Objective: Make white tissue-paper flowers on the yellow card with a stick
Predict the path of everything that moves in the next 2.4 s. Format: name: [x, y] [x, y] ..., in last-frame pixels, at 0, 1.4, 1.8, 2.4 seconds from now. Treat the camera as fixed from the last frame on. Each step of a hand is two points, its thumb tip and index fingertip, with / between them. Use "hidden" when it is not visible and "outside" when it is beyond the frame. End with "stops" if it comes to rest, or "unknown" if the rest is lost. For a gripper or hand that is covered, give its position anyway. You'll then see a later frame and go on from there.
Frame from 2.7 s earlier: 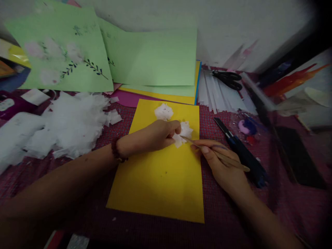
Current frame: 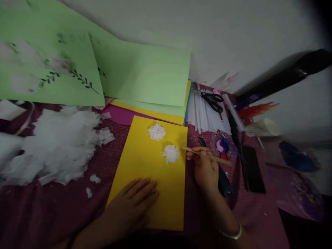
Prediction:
wooden stick: [206, 156] hidden hidden [182, 229]
left hand: [145, 213]/[159, 193] [122, 241]/[126, 224] [100, 149]/[104, 142] outside/[119, 235]

